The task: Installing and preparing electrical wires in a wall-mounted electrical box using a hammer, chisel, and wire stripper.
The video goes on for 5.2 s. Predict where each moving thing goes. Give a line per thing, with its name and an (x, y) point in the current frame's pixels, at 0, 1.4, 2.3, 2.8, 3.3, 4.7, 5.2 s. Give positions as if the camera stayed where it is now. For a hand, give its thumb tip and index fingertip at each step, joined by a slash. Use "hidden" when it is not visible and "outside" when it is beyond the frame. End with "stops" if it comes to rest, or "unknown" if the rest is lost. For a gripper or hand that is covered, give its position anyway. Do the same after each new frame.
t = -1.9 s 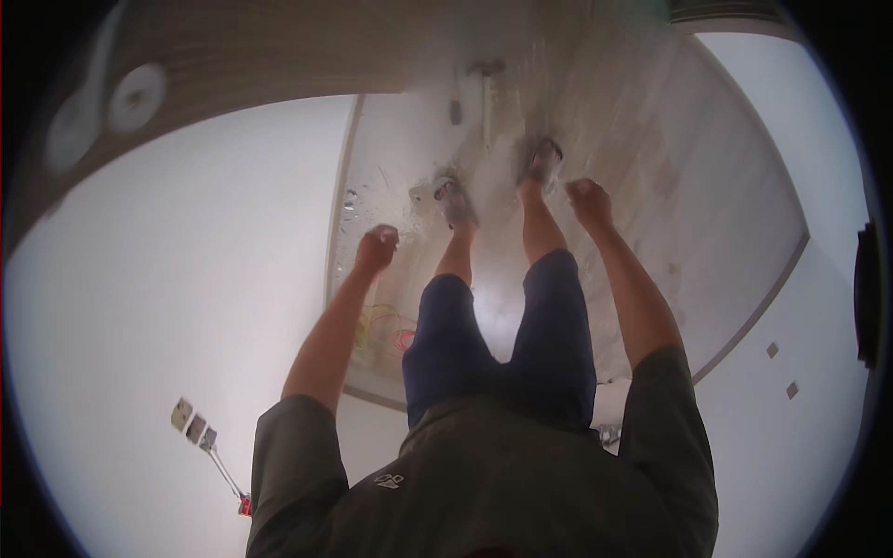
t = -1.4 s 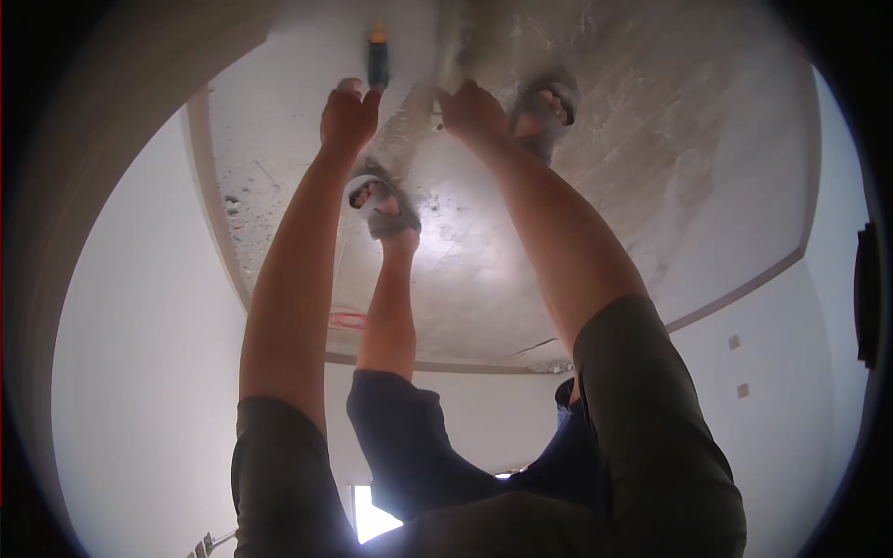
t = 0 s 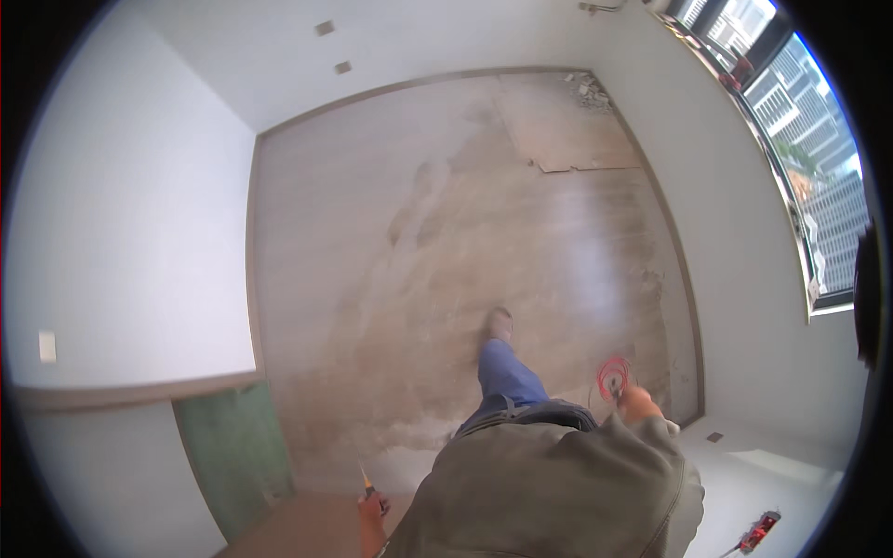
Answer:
blue and yellow handled screwdriver: (370, 490) (533, 40) (580, 15) (587, 14) (585, 5) (589, 3) (591, 0)
claw hammer with white handle: (617, 391) (616, 239) (607, 22) (605, 23) (602, 17) (594, 24) (583, 10)
left hand: (372, 487)/(376, 493) (529, 40)/(528, 46) (573, 14)/(580, 23) (581, 14)/(589, 22) (583, 6)/(589, 11) (588, 3)/(594, 6) outside/(593, 2)
right hand: (619, 411)/(620, 402) (612, 245)/(617, 258) (604, 30)/(604, 30) (601, 33)/(599, 34) (599, 24)/(597, 26) (585, 28)/(589, 28) (579, 20)/(583, 17)

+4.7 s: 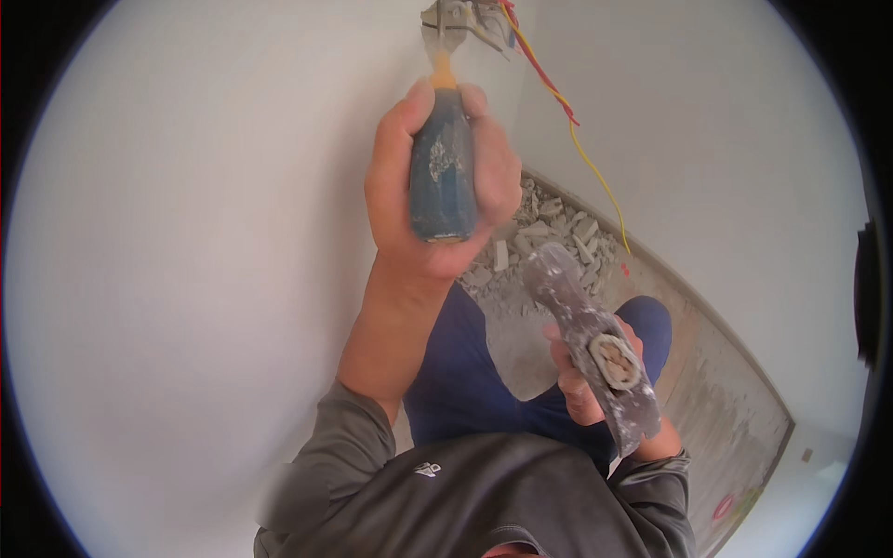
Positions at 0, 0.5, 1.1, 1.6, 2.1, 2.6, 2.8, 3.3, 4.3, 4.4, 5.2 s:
blue and yellow handled screwdriver: (444, 133) (432, 106) (427, 89) (440, 76) (430, 71) (447, 63) (447, 66) (446, 86) (435, 99) (445, 99) (420, 94)
claw hammer with white handle: (597, 356) (479, 390) (450, 368) (429, 457) (438, 440) (463, 306) (448, 494) (471, 396) (474, 356) (480, 353) (458, 303)
left hand: (411, 92)/(480, 98) (403, 62)/(470, 75) (410, 52)/(467, 67) (424, 43)/(478, 53) (424, 36)/(470, 48) (427, 31)/(477, 42) (428, 32)/(481, 41) (425, 51)/(485, 65) (411, 66)/(478, 76) (432, 69)/(489, 77) (401, 57)/(459, 65)
right hand: (543, 376)/(554, 334) (491, 377)/(499, 337) (487, 358)/(501, 337) (487, 400)/(492, 399) (494, 384)/(506, 380) (491, 336)/(522, 330) (487, 440)/(498, 436) (510, 376)/(524, 361) (501, 359)/(522, 341) (500, 358)/(526, 340) (494, 310)/(515, 304)

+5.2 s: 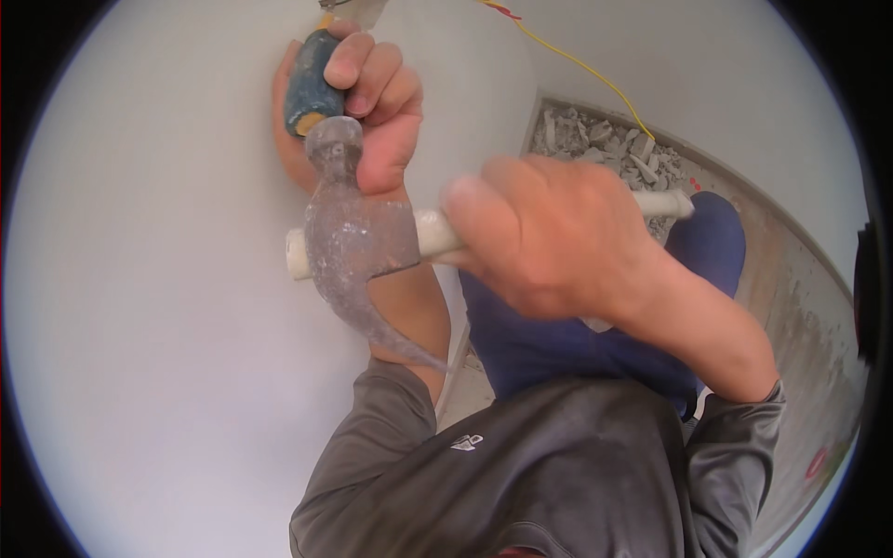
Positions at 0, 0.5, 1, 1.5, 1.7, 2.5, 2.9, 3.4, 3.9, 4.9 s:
blue and yellow handled screwdriver: (317, 67) (325, 71) (327, 60) (326, 71) (319, 68) (321, 79) (322, 67) (336, 62) (320, 78) (323, 65)
claw hammer with white handle: (426, 234) (407, 377) (442, 328) (462, 340) (463, 340) (441, 354) (406, 375) (440, 293) (421, 333) (416, 293)
left hand: (291, 50)/(327, 29) (300, 61)/(339, 36) (302, 47)/(341, 17) (297, 54)/(335, 23) (298, 47)/(325, 22) (290, 64)/(344, 34) (293, 46)/(340, 14) (306, 45)/(360, 24) (288, 61)/(345, 40) (291, 42)/(324, 17)
right hand: (473, 233)/(490, 219) (453, 316)/(478, 309) (482, 303)/(495, 281) (485, 314)/(490, 289) (479, 324)/(491, 290) (452, 345)/(471, 304) (452, 332)/(448, 319) (460, 277)/(470, 254) (463, 302)/(454, 278) (451, 262)/(451, 246)

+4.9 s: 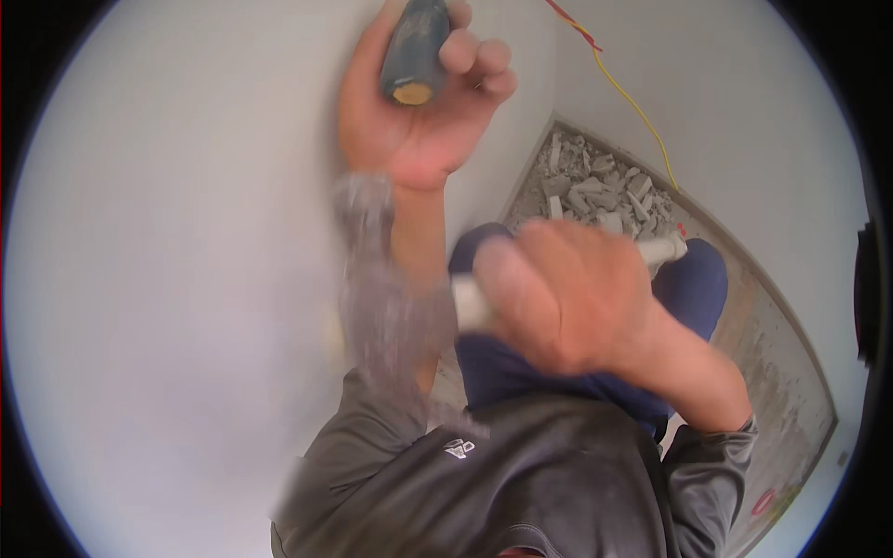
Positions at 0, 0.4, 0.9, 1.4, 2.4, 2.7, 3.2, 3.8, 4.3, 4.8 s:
blue and yellow handled screwdriver: (419, 39) (420, 56) (426, 47) (431, 56) (440, 47) (425, 43) (384, 34) (378, 31) (383, 27) (393, 18)
claw hammer with white handle: (463, 304) (480, 315) (477, 337) (475, 317) (490, 338) (486, 315) (453, 332) (447, 337) (428, 355) (427, 368)
left hand: (385, 2)/outside (375, 24)/(460, 49) (389, 11)/(449, 7) (393, 14)/(462, 7) (400, 14)/(489, 23) (385, 8)/outside outside outside outside outside
right hand: (501, 278)/(512, 264) (487, 311)/(516, 277) (495, 303)/(516, 277) (487, 315)/(515, 268) (523, 315)/(534, 290) (484, 320)/(521, 269) (492, 309)/(500, 281) (492, 310)/(494, 288) (480, 317)/(486, 294) (490, 301)/(501, 297)

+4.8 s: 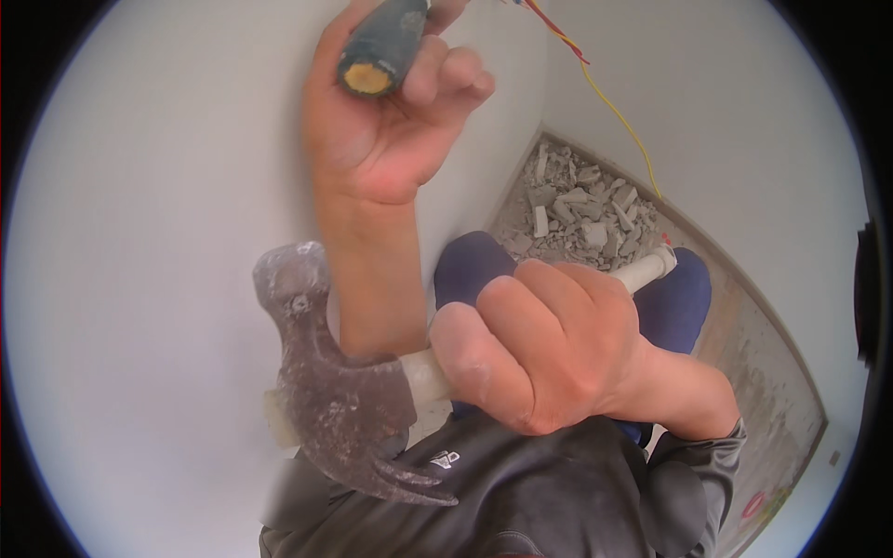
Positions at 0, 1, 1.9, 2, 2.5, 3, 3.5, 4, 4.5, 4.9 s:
blue and yellow handled screwdriver: (388, 35) (388, 50) (388, 48) (387, 56) (394, 51) (397, 37) (397, 24) (406, 24) (473, 118) (474, 81)
claw hammer with white handle: (416, 378) (424, 365) (425, 345) (435, 328) (430, 335) (460, 326) (468, 329) (499, 322) (520, 363) (541, 345)
left hand: outside (354, 11)/outside (349, 22)/(458, 2) (345, 26)/(448, 13) (349, 21)/outside (363, 7)/outside outside (412, 9)/(452, 18) (456, 111)/(517, 128) (461, 62)/(500, 82)
right hand: (476, 314)/(487, 311) (481, 319)/(483, 305) (469, 315)/(480, 298) (473, 312)/(481, 293) (477, 306)/(479, 286) (490, 264)/(509, 239) (501, 305)/(507, 287) (495, 326)/(522, 287) (507, 360)/(537, 320) (536, 349)/(560, 313)

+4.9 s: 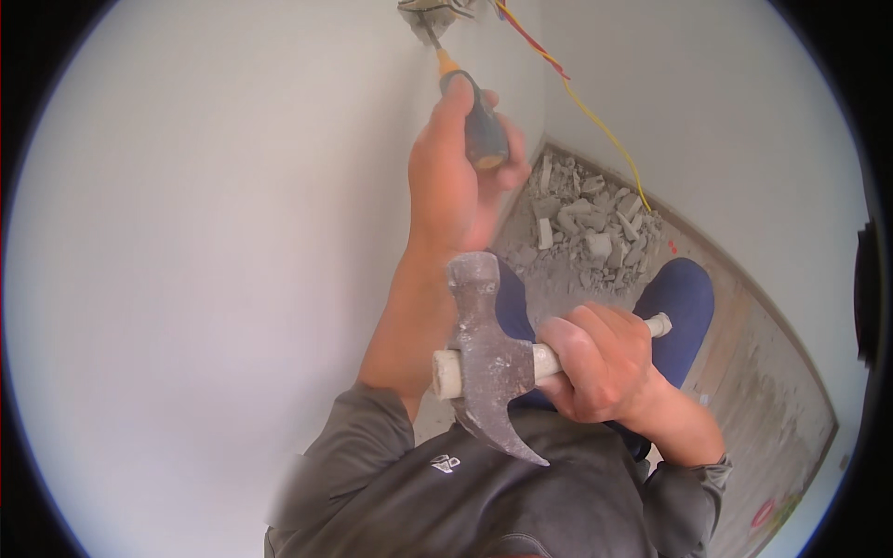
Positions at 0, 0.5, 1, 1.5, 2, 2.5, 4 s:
blue and yellow handled screwdriver: (467, 100) (468, 101) (464, 77) (519, 141) (549, 225) (586, 270) (478, 103)
claw hammer with white handle: (533, 363) (573, 366) (587, 367) (597, 368) (739, 248) (692, 288) hidden
left hand: (453, 83)/(494, 101) (443, 86)/(503, 99) (442, 70)/(501, 77) (484, 131)/(542, 153) (562, 250)/(556, 231) (600, 287)/(590, 283) (483, 78)/(464, 47)
right hand: (528, 366)/(553, 331) (558, 375)/(589, 335) (581, 372)/(607, 334) (602, 367)/(618, 331) (734, 263)/(735, 271) (689, 310)/(689, 304) (471, 7)/(437, 10)

